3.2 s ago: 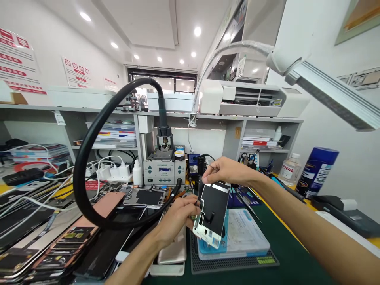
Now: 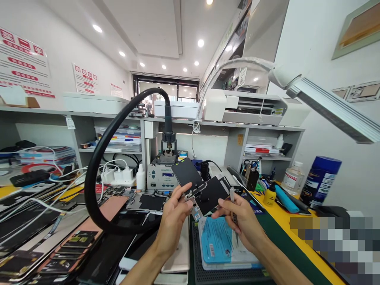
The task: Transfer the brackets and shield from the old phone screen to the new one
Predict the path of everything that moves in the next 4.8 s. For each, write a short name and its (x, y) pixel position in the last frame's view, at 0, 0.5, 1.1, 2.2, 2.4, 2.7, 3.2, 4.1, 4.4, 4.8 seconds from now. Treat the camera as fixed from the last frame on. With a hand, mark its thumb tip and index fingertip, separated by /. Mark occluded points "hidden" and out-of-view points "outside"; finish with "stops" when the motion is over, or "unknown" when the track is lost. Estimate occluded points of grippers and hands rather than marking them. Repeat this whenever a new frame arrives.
phone screen assembly with black backing: (205, 193) (201, 195) (203, 196) (208, 202) (209, 202) (207, 202) (208, 205) (207, 206) (207, 210) (204, 207)
metal tweezers: (234, 214) (231, 216) (233, 209) (233, 205) (233, 205) (233, 204) (234, 202) (237, 217) (235, 215) (229, 214)
left hand: (189, 199)/(191, 183) (182, 192)/(190, 181) (191, 197)/(191, 184) (195, 208)/(201, 194) (194, 211)/(204, 196) (194, 220)/(210, 207) (201, 221)/(212, 203) (202, 206)/(202, 194) (205, 207)/(200, 206) (202, 207)/(195, 204)
right hand: (218, 196)/(225, 202) (215, 201)/(226, 206) (215, 201)/(220, 205) (217, 203)/(228, 215) (218, 200)/(228, 216) (218, 197)/(222, 211) (218, 196)/(219, 197) (217, 199)/(216, 201) (216, 201)/(214, 202) (212, 214)/(215, 214)

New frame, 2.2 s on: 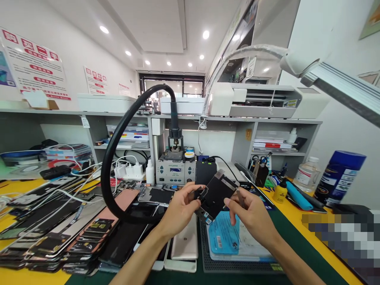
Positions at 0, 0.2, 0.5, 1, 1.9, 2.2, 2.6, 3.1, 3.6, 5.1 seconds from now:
phone screen assembly with black backing: (214, 196) (215, 196) (214, 196) (215, 199) (214, 200) (214, 203) (211, 201) (211, 202) (207, 200) (206, 198)
metal tweezers: (240, 199) (241, 199) (240, 198) (241, 196) (243, 212) (241, 209) (234, 209) (235, 208) (238, 221) (238, 221)
left hand: (202, 201)/(208, 188) (201, 205)/(210, 190) (201, 212)/(217, 200) (208, 214)/(219, 197) (209, 200)/(209, 188) (212, 201)/(207, 200) (209, 200)/(202, 197) (208, 202)/(203, 197) (203, 200)/(201, 196) (202, 195)/(201, 190)
right hand: (224, 197)/(235, 209) (225, 195)/(235, 210) (225, 192)/(229, 205) (225, 190)/(226, 192) (224, 193)/(223, 196) (223, 196)/(221, 197) (219, 207)/(222, 208) (219, 204)/(222, 205) (218, 210)/(220, 208) (218, 211)/(223, 217)

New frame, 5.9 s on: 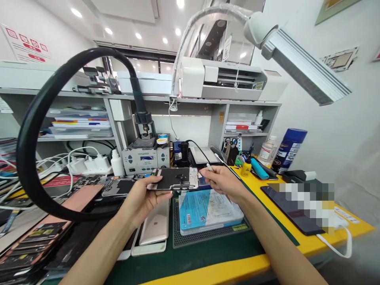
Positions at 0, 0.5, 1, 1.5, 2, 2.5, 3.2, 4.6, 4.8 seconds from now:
phone screen assembly with black backing: (173, 179) (167, 175) (165, 176) (167, 176) (167, 177) (164, 174) (166, 176) (171, 180) (171, 181)
metal tweezers: (211, 170) (217, 159) (222, 163) (225, 166) (211, 177) (229, 182) stops
left hand: (162, 180)/(163, 177) (156, 177)/(155, 173) (155, 176)/(153, 173) (156, 177)/(155, 175) (156, 177)/(158, 174) (154, 173)/(154, 171) (155, 173)/(155, 172) (161, 176)/(162, 175) (161, 176)/(163, 175)
right hand: (201, 172)/(207, 179) (214, 158)/(211, 167) unknown

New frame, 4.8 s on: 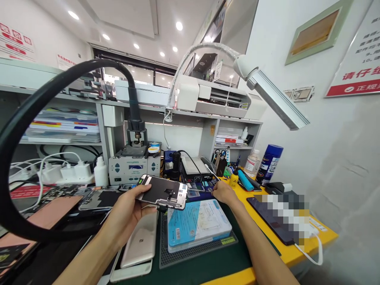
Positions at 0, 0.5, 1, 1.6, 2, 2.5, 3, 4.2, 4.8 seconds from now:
phone screen assembly with black backing: (162, 192) (162, 192) (163, 191) (159, 187) (159, 186) (169, 201) (175, 212) (180, 198) (181, 198)
small flat metal pry blade: hidden (209, 190) (212, 172) (189, 190) (189, 192) (187, 190) (175, 205) (178, 197) (178, 198)
left hand: (152, 187)/(154, 186) (152, 187)/(154, 187) (151, 185)/(154, 184) (148, 182)/(150, 181) (148, 182)/(147, 178) (161, 186)/(164, 196) (163, 185)/(172, 197) (181, 205)/(182, 212) (181, 206)/(185, 210)
right hand: (211, 189)/(213, 185) (210, 188)/(211, 184) (210, 174)/(210, 175) (193, 189)/(191, 191) (193, 191)/(191, 195) (190, 190)/(191, 197) (175, 199)/(177, 208) (181, 196)/(179, 201) (182, 199)/(180, 203)

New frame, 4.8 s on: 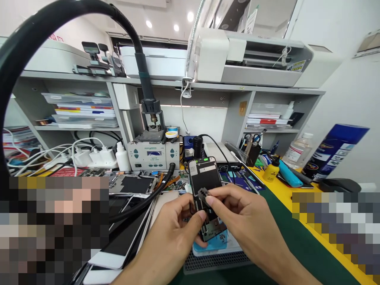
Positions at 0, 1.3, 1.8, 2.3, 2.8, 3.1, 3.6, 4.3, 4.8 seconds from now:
phone screen assembly with black backing: (208, 196) (208, 197) (209, 199) (208, 197) (194, 184) (199, 188) (199, 188) (192, 180) (192, 179)
small flat metal pry blade: (204, 196) (203, 197) (204, 198) (204, 196) (251, 167) hidden hidden hidden hidden
yellow squeeze bottle with needle tip: (271, 171) (271, 171) (271, 171) (271, 171) (271, 171) (271, 171) (273, 171) (288, 187) (294, 185)
left hand: (209, 208)/(215, 213) (214, 211)/(217, 209) (213, 212)/(216, 207) (216, 212)/(216, 210) (198, 191)/(197, 188) (206, 196)/(201, 187) (204, 197)/(201, 187) (200, 191)/(195, 181) (199, 195)/(193, 180)
right hand: (209, 197)/(207, 202) (212, 198)/(207, 204) (212, 199)/(207, 206) (212, 196)/(207, 205) (252, 163)/(251, 164) (244, 175)/(246, 171) (273, 165)/(278, 162) (275, 175)/(274, 169) (285, 183)/(280, 176)

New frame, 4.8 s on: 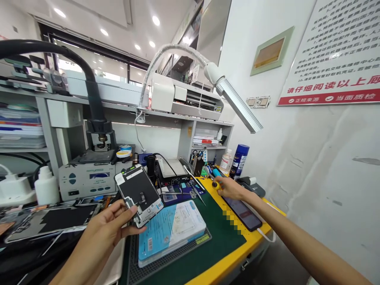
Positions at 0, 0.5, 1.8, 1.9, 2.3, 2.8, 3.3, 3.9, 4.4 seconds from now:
phone screen assembly with black backing: (139, 195) (140, 197) (142, 201) (142, 202) (142, 201) (142, 201) (140, 196) (139, 192) (134, 189)
yellow squeeze bottle with needle tip: (218, 186) (174, 187) (168, 198) (168, 199) (170, 198) (172, 189) (213, 166) (211, 180) (209, 181)
left hand: (144, 206)/(141, 196) (140, 206)/(146, 199) (144, 207)/(146, 207) (144, 207)/(146, 208) (143, 207)/(147, 202) (144, 205)/(148, 203) (144, 204)/(142, 198) (141, 201)/(145, 193) (136, 199)/(138, 193)
right hand: (213, 185)/(212, 181) (172, 191)/(172, 193) (162, 196)/(158, 200) (163, 196)/(158, 200) (164, 195)/(160, 200) (170, 185)/(165, 184) (209, 163)/(210, 162) (209, 176)/(212, 175) (207, 163)/(208, 163)

